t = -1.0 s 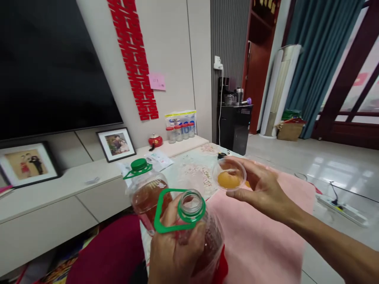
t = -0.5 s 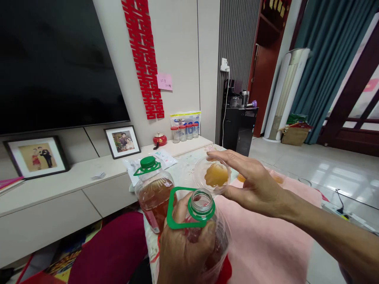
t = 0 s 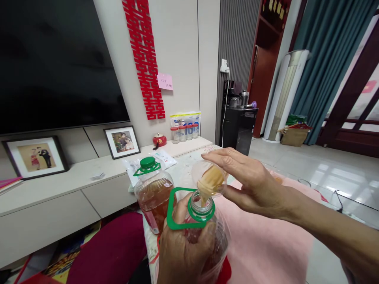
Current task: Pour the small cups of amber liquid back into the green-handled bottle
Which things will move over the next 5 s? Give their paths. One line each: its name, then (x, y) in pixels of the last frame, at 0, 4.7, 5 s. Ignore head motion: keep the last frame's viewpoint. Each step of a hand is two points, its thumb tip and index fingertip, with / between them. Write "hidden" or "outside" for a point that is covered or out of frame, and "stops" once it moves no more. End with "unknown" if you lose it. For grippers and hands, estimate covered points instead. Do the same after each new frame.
small clear plastic cup: hidden (260, 183) (231, 175)
left hand: (205, 213)/(201, 195) (205, 216)/(197, 200) (206, 215)/(203, 204)
right hand: (222, 180)/(202, 160) (256, 188)/(255, 174) (229, 186)/(225, 160)

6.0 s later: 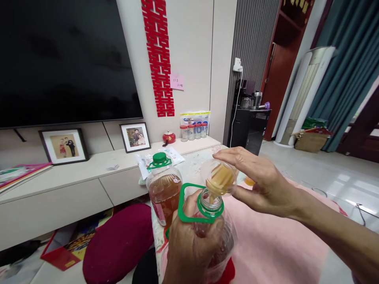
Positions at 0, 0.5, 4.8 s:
right hand: (232, 180)/(214, 159) (232, 180)/(212, 163) (262, 182)/(264, 182)

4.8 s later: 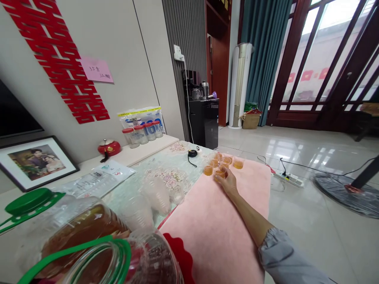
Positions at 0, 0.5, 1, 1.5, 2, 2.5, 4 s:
small clear plastic cup: (220, 172) (208, 183) (153, 194) (123, 207) (97, 227) (82, 239) hidden
right hand: (218, 170)/(220, 168) (203, 185)/(206, 175) (149, 213)/(143, 177) (141, 212)/(104, 188) (134, 211)/(61, 208) (123, 217)/(47, 225) (175, 176)/(177, 172)

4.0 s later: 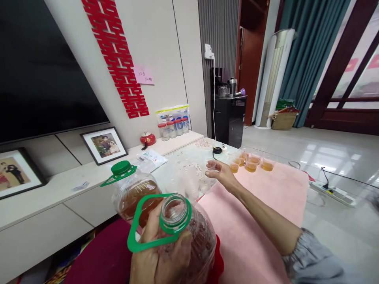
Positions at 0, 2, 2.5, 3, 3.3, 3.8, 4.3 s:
small clear plastic cup: (267, 165) (268, 164) (269, 171) (240, 172) (202, 172) (177, 180) (169, 187)
right hand: (205, 167)/(206, 164) (267, 160)/(271, 159) (269, 162)/(272, 161) (238, 179)/(239, 161) (202, 185)/(200, 154) (187, 187)/(173, 156) (194, 181)/(167, 162)

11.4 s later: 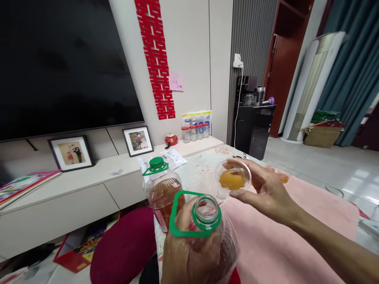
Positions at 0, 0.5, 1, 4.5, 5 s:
small clear plastic cup: (233, 177) (218, 180) (213, 184) hidden hidden
right hand: (230, 189)/(228, 163) (224, 186)/(212, 164) (228, 183)/(207, 167) (255, 175)/(258, 174) (253, 176)/(254, 175)

